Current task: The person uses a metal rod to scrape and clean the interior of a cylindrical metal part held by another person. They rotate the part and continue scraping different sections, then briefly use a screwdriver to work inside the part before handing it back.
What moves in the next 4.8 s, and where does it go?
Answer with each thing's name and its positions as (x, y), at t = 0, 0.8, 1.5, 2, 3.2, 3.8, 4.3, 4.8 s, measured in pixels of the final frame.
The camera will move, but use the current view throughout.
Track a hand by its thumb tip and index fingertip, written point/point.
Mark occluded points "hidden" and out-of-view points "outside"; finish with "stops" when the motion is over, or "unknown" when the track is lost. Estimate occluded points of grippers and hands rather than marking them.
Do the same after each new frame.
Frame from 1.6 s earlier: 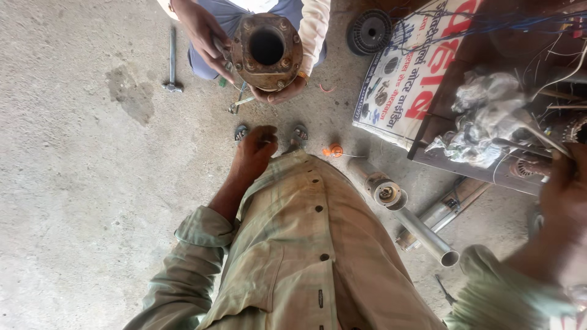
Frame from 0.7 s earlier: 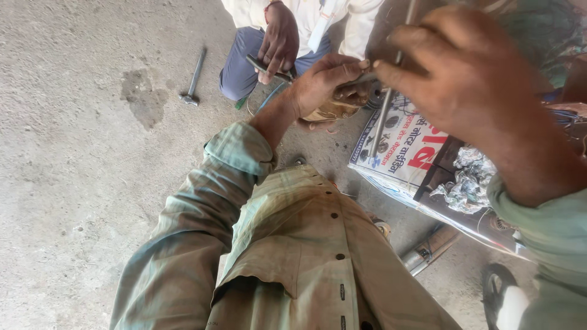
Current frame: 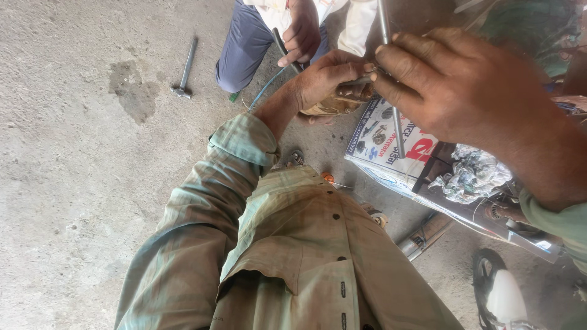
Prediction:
metal T-handle socket wrench: (393, 82) (382, 73) (375, 66) (380, 80) (384, 114) (378, 115) (373, 115) (434, 124)
left hand: (369, 70)/(369, 88) (364, 68)/(368, 89) (367, 83)/(377, 78) (362, 77)/(367, 81) (374, 68)/(382, 70) (370, 96)/(376, 89) (373, 96)/(381, 82) (430, 93)/(449, 68)
right hand: (403, 85)/(387, 70) (404, 59)/(420, 38) (367, 86)/(378, 28) (385, 58)/(365, 37) (343, 101)/(379, 64) unknown

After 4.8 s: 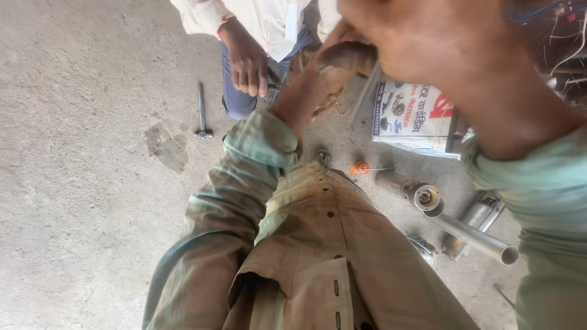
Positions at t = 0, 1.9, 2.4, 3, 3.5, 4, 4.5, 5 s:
metal T-handle socket wrench: (372, 81) (354, 44) (372, 35) outside (376, 5) outside outside (420, 41)
left hand: (379, 50)/(388, 18) (375, 32)/(385, 16) (390, 53)/(386, 24) (384, 45)/(384, 38) (367, 47)/(370, 45) (348, 53)/(339, 34) (351, 53)/(346, 36) (334, 45)/(331, 38)
right hand: (370, 18)/(386, 9) (369, 34)/(386, 10) (360, 53)/(367, 40) outside (376, 26)/(377, 15) (396, 5)/outside outside (436, 43)/(431, 36)

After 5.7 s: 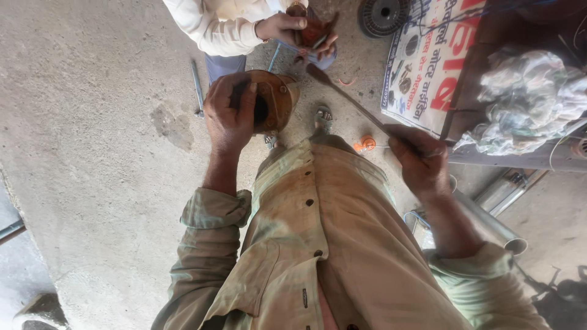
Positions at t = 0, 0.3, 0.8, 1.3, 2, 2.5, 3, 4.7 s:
metal T-handle socket wrench: (371, 117) (345, 144) (355, 137) (321, 164) (273, 132) (277, 129) (288, 147) (261, 120)
rusty cylindrical pump body: (260, 103) (265, 103) (260, 105) (252, 108) (233, 118) (250, 113) stops
left hand: (251, 85)/(246, 77) (255, 82)/(251, 78) (254, 82)/(255, 80) (214, 113)/(205, 93) (224, 125)/(217, 107) (289, 99)/(290, 96) (279, 97)/(277, 95) (215, 127)/(172, 121)
right hand: (392, 140)/(388, 128) (355, 154)/(352, 144) (372, 169)/(372, 155) (349, 189)/(345, 188) (295, 144)/(293, 126) (294, 160)/(307, 108) (285, 101)/(283, 96) (301, 119)/(264, 96)

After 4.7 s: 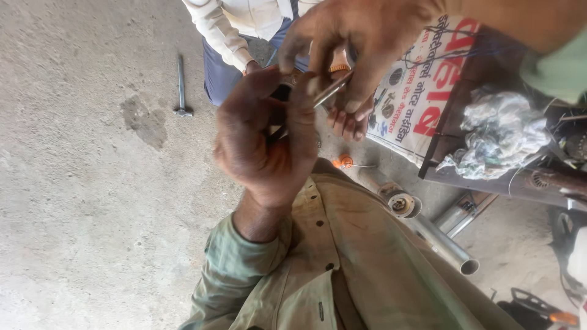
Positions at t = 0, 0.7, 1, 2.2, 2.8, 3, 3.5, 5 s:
metal T-handle socket wrench: (323, 95) (328, 58) (315, 72) (326, 68) (316, 84) (339, 76) (310, 94) (326, 85)
left hand: (305, 84)/(269, 69) (427, 38)/(429, 33) outside (247, 79)/(215, 44) (275, 57)/(290, 46) (285, 44)/(302, 23) (261, 18)/(273, 26) unknown
right hand: (346, 106)/(305, 82) (293, 78)/(291, 82) (320, 62)/(337, 34) (313, 105)/(360, 32) (337, 111)/(322, 65) (360, 106)/(328, 75) (354, 124)/(335, 109) (305, 141)/(310, 104)

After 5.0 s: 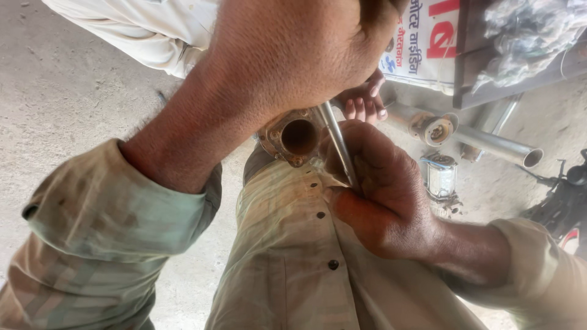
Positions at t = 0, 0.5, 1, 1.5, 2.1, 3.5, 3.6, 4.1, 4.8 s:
metal T-handle socket wrench: (330, 124) (355, 115) (342, 108) (355, 63) (341, 198) (280, 166) (280, 160) (239, 202) (349, 181)
right hand: (337, 194)/(325, 157) (345, 193)/(345, 155) (350, 174)/(344, 145) (349, 109)/(367, 82) (373, 169)/(381, 152) (332, 113)/(292, 130) (328, 99)/(292, 114) (312, 164)/(267, 141) (314, 194)/(303, 148)

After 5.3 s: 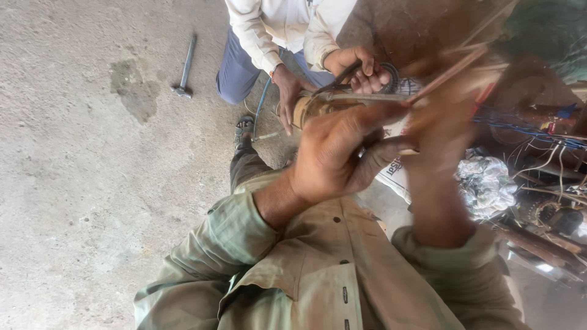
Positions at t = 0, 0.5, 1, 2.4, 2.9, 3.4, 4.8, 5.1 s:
metal T-handle socket wrench: (408, 101) (399, 99) (394, 113) (397, 111) (371, 137) (357, 110) (373, 94) (376, 109)
left hand: (395, 152)/(387, 118) (491, 15)/(478, 22) (349, 72)/(360, 59) unknown
right hand: (446, 88)/(454, 72) (346, 187)/(380, 152) (385, 128)/(370, 67) (392, 122)/(385, 95) unknown

